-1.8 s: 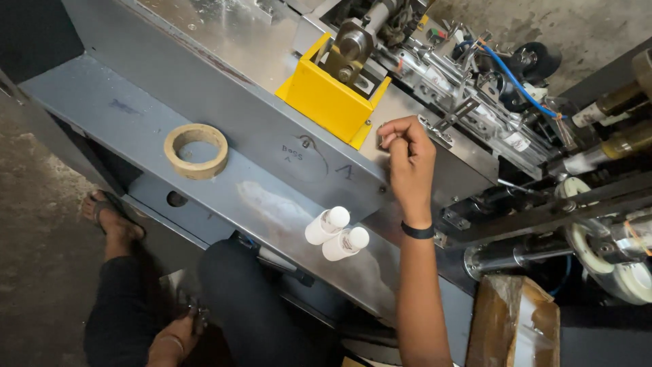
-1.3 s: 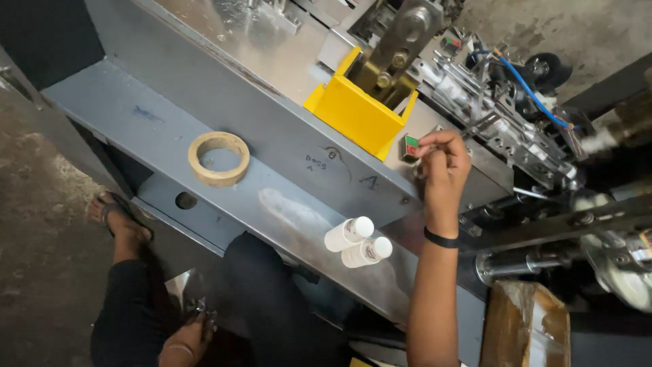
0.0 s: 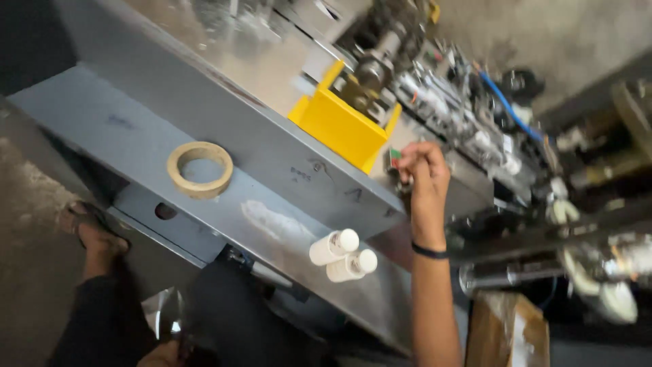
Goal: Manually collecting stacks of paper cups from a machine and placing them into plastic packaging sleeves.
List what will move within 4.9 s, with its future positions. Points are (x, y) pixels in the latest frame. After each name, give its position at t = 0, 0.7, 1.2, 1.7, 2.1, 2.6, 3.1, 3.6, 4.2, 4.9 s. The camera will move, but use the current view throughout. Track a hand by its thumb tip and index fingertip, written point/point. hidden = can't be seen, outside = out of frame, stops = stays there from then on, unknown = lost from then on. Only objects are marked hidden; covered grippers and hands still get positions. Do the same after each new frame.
left hand: (79, 193)/(68, 197) (155, 297)/(141, 289) (186, 343)/(181, 336) (187, 345)/(183, 334) (186, 346)/(184, 330) (188, 344)/(186, 332) (189, 346)/(184, 334) (190, 348)/(185, 334) (189, 346)/(186, 333) (194, 339)/(187, 334)
right hand: (416, 158)/(406, 155) (420, 162)/(412, 157) (418, 163)/(410, 156) (415, 162)/(407, 155) (416, 162)/(415, 146) (415, 162)/(416, 145) (415, 163)/(414, 146) (416, 165)/(413, 147) (415, 163)/(407, 153) (414, 164)/(407, 153)

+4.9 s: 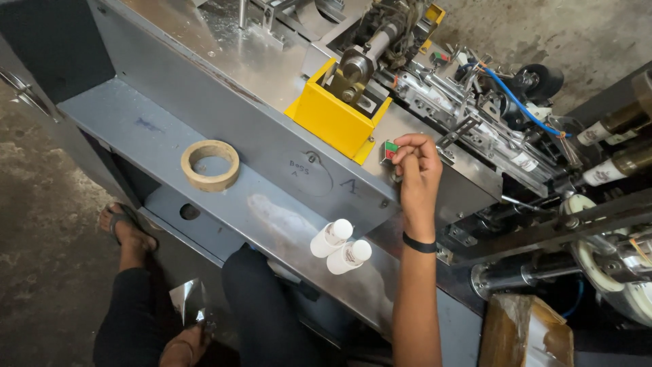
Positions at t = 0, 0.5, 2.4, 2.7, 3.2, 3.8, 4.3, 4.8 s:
stack of white paper cups: hidden hidden hidden (398, 248) (391, 234) (399, 228) (395, 238) (393, 238)
right hand: (407, 154)/(398, 144) (406, 155)/(397, 146) outside (398, 262)/(408, 231) (379, 242)/(405, 215) (384, 241)/(399, 219) (368, 254)/(390, 223) (366, 254)/(386, 223)

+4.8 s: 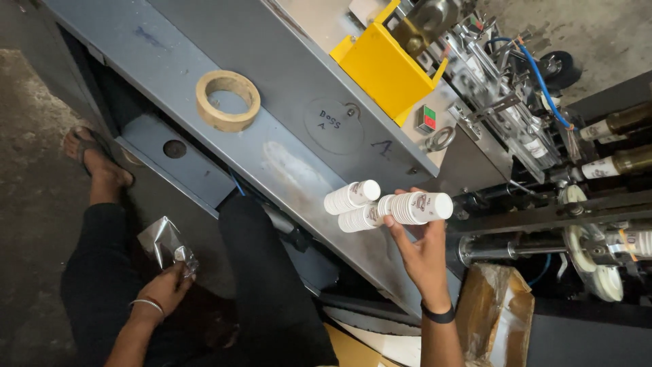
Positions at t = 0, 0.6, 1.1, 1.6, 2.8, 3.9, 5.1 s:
clear plastic sleeve: (168, 246) (170, 244) (168, 245) (176, 242) (387, 181) (357, 266) (215, 260)
stack of white paper cups: (362, 218) (362, 218) (362, 218) (362, 218) (362, 218) (351, 270) (214, 262)
stack of white paper cups: (420, 208) (421, 209) (445, 201) (411, 197) (413, 202) stops
left hand: (192, 276)/(186, 269) (190, 276)/(184, 268) (190, 278)/(185, 272) (190, 276)/(187, 264) (371, 249)/(381, 237) (326, 293)/(331, 275) (241, 274)/(230, 266)
right hand: (389, 220)/(414, 192) (390, 221)/(416, 193) (416, 199)/(452, 185) (406, 203)/(433, 194) (397, 227)/(398, 216) (354, 323)/(355, 313) (217, 284)/(208, 253)

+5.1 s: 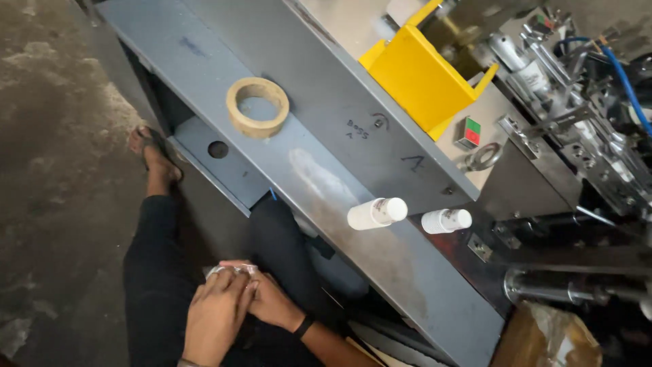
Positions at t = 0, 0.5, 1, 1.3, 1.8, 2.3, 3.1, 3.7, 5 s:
clear plastic sleeve: (230, 271) (217, 275) (232, 287) (235, 288) (228, 324) (212, 320) (202, 329) (204, 333) (207, 329)
stack of white paper cups: (230, 272) (216, 277) (229, 288) (232, 291) (224, 330) (211, 324) (199, 333) (202, 337) (208, 327)
left hand: (254, 287)/(245, 277) (254, 294)/(249, 280) (243, 300)/(232, 262) (242, 297)/(235, 269) (232, 298)/(241, 300) (203, 279)/(218, 291) (214, 296)/(211, 302) (221, 303)/(219, 313) (197, 302)/(196, 301)
right hand: (231, 294)/(225, 263) (237, 293)/(224, 278) (244, 263)/(250, 285) (252, 252)/(254, 280) (233, 276)/(232, 277) (241, 268)/(227, 277) (223, 304)/(214, 288) (223, 307)/(219, 299) (241, 277)/(237, 265)

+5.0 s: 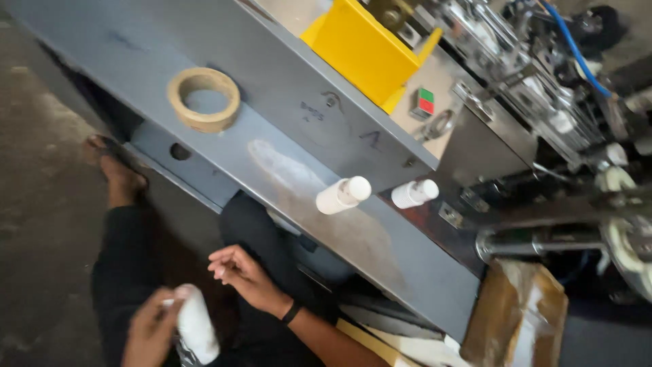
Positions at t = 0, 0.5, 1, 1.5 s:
clear plastic sleeve: (195, 326) (330, 317) hidden hidden
stack of white paper cups: (197, 324) (332, 318) hidden hidden
left hand: (179, 302)/(179, 301) outside (240, 250)/(232, 245) (220, 268)/(221, 274)
right hand: (218, 270)/(213, 259) (344, 254)/(340, 245) (232, 234)/(232, 211) (241, 195)/(235, 198)

